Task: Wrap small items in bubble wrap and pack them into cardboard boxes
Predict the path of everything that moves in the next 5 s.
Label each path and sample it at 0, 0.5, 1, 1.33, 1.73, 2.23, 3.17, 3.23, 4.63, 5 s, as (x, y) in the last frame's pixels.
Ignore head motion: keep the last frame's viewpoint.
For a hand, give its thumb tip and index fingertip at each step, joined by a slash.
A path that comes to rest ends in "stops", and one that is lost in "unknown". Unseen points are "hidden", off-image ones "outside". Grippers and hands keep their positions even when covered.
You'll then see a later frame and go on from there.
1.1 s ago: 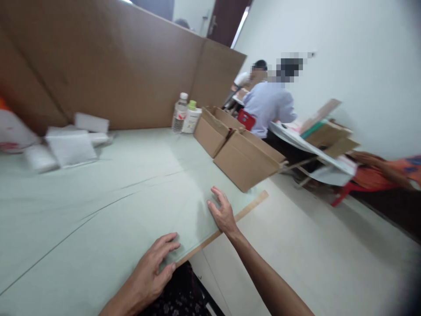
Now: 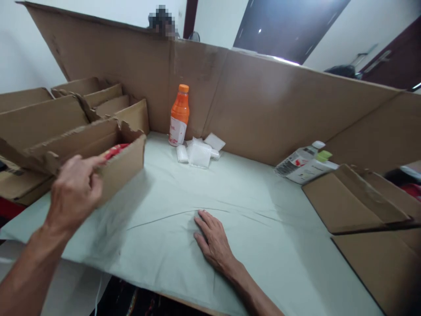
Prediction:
cardboard box with red snack packets: (99, 162) (177, 202) (186, 180) (186, 179) (185, 176) (197, 183) stops
bubble wrap sheet: (199, 154) (199, 154) (199, 154) (199, 154) (234, 179) (235, 227) (228, 246) (225, 245) (229, 281) (247, 249)
left hand: (100, 174)/(108, 156) (147, 228)/(124, 199) (169, 198)/(158, 186) (170, 198)/(158, 188) (169, 199)/(156, 189) (180, 241)/(171, 214) (219, 262)/(216, 237) (219, 262)/(215, 236) (211, 276)/(219, 245) (204, 220)/(214, 198)
right hand: (197, 233)/(192, 220) (207, 253)/(211, 222) (217, 213)/(212, 197) (215, 165)/(212, 164) (240, 187)/(240, 187) (271, 268)/(263, 251) (247, 296)/(241, 278) (239, 290)/(232, 270) (237, 294)/(233, 261) (262, 256)/(259, 246)

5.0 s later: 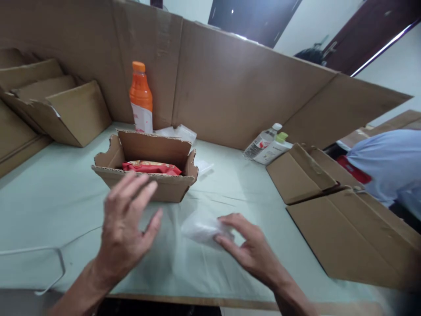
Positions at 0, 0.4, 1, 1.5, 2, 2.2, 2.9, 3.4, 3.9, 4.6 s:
cardboard box with red snack packets: (148, 169) (146, 169) (145, 167) (146, 168) (146, 168) (146, 168) (209, 211) (225, 209) (298, 190) (295, 177)
bubble wrap sheet: (205, 230) (162, 146) (156, 157) (161, 158) stops
left hand: (157, 210)/(161, 185) (132, 195)/(136, 183) (131, 193)/(136, 181) (128, 202)/(107, 177) (124, 201)/(93, 174) (121, 190)/(100, 172) (164, 220)/(158, 203) (189, 221)/(175, 202) (262, 214)/(259, 188) (266, 198)/(261, 176)
right hand: (217, 234)/(215, 225) (172, 149)/(171, 147) (163, 161)/(161, 162) (180, 153)/(178, 157) (185, 145)/(177, 146) (192, 188)/(193, 168) (232, 254)/(239, 230) (244, 259)/(262, 207) (279, 206)/(319, 207) (262, 212)/(277, 200)

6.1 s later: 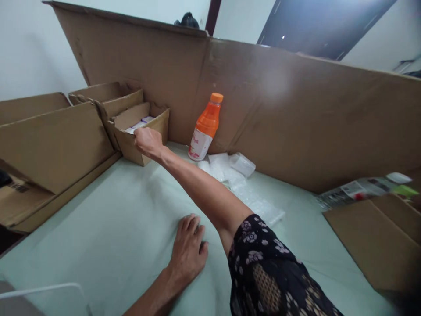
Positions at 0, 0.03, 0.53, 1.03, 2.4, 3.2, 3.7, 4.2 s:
cardboard box with white and purple packs: (141, 132) (142, 133) (213, 216) (220, 225) (230, 208) (228, 187) stops
long bubble wrap sheet: (260, 204) (260, 204) (260, 204) (260, 204) (260, 204) (265, 290) outside outside
left hand: (202, 242)/(207, 231) (200, 239)/(205, 226) (138, 204)/(136, 196) (167, 211)/(176, 207) (189, 211)/(191, 203) outside outside outside
right hand: (135, 138)/(137, 139) (138, 139)/(140, 140) (268, 233)/(255, 235) (260, 299)/(262, 244) (255, 239)/(255, 222) outside outside outside

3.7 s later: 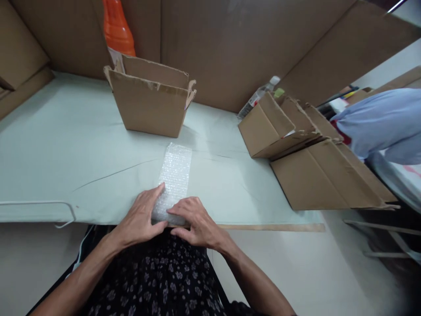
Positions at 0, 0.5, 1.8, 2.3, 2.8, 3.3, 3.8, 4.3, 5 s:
cardboard box with white and purple packs: (151, 98) (151, 98) (151, 98) (151, 98) (151, 98) (151, 98) (151, 98) (158, 107) (153, 130)
long bubble wrap sheet: (173, 183) (173, 186) (149, 193) (148, 197) (148, 212) (135, 228) (182, 196) (189, 194) (155, 175)
left hand: (161, 217)/(163, 185) (153, 217)/(163, 215) (146, 206)/(150, 193) (142, 207)/(144, 192) (140, 211)/(140, 193) (133, 221)/(121, 196) (164, 135)/(157, 111) (146, 113)/(152, 114) (161, 186)/(151, 166)
right hand: (171, 230)/(167, 210) (176, 226)/(176, 210) (173, 210)/(168, 201) (166, 211)/(163, 198) (166, 219)/(162, 204) (152, 219)/(148, 209) (182, 199)/(178, 195) (192, 199)/(188, 194) (158, 203)/(165, 182)

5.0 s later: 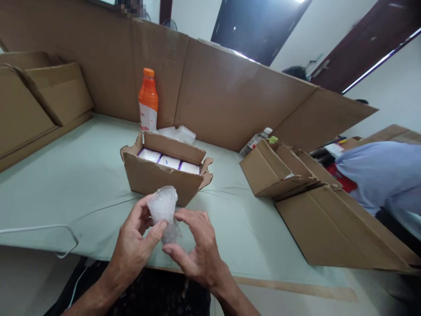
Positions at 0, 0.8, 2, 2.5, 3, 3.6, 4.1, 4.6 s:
cardboard box with white and purple packs: (166, 171) (166, 171) (166, 171) (166, 171) (166, 171) (200, 177) (157, 174) (187, 183)
long bubble wrap sheet: (164, 211) (174, 203) (169, 158) (171, 158) (167, 158) stops
left hand: (166, 221)/(158, 199) (142, 203)/(140, 180) (142, 149)/(144, 147) (152, 141)/(148, 143) (136, 162)/(124, 136) (170, 177)/(165, 162) (125, 179)/(117, 164) (171, 202)/(162, 179)
right hand: (162, 239)/(171, 217) (205, 201)/(204, 195) (202, 165)/(197, 167) (201, 156)/(200, 163) (222, 177)/(220, 172) (210, 199)/(213, 195) (188, 211)/(198, 183) (214, 232)/(235, 192)

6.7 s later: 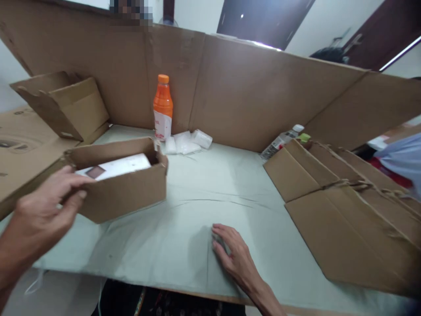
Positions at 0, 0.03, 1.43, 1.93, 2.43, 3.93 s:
cardboard box with white carton: (118, 180) (129, 182) (197, 160) (196, 159) (197, 161) (195, 147)
bubble wrap sheet with folded end: (202, 139) (202, 139) (202, 139) (247, 156) (247, 185) (247, 185)
left hand: (99, 194)/(104, 185) (99, 194)/(104, 185) (176, 179)/(168, 173) (176, 180)/(168, 174) (170, 180)/(165, 175) (181, 182)/(171, 163)

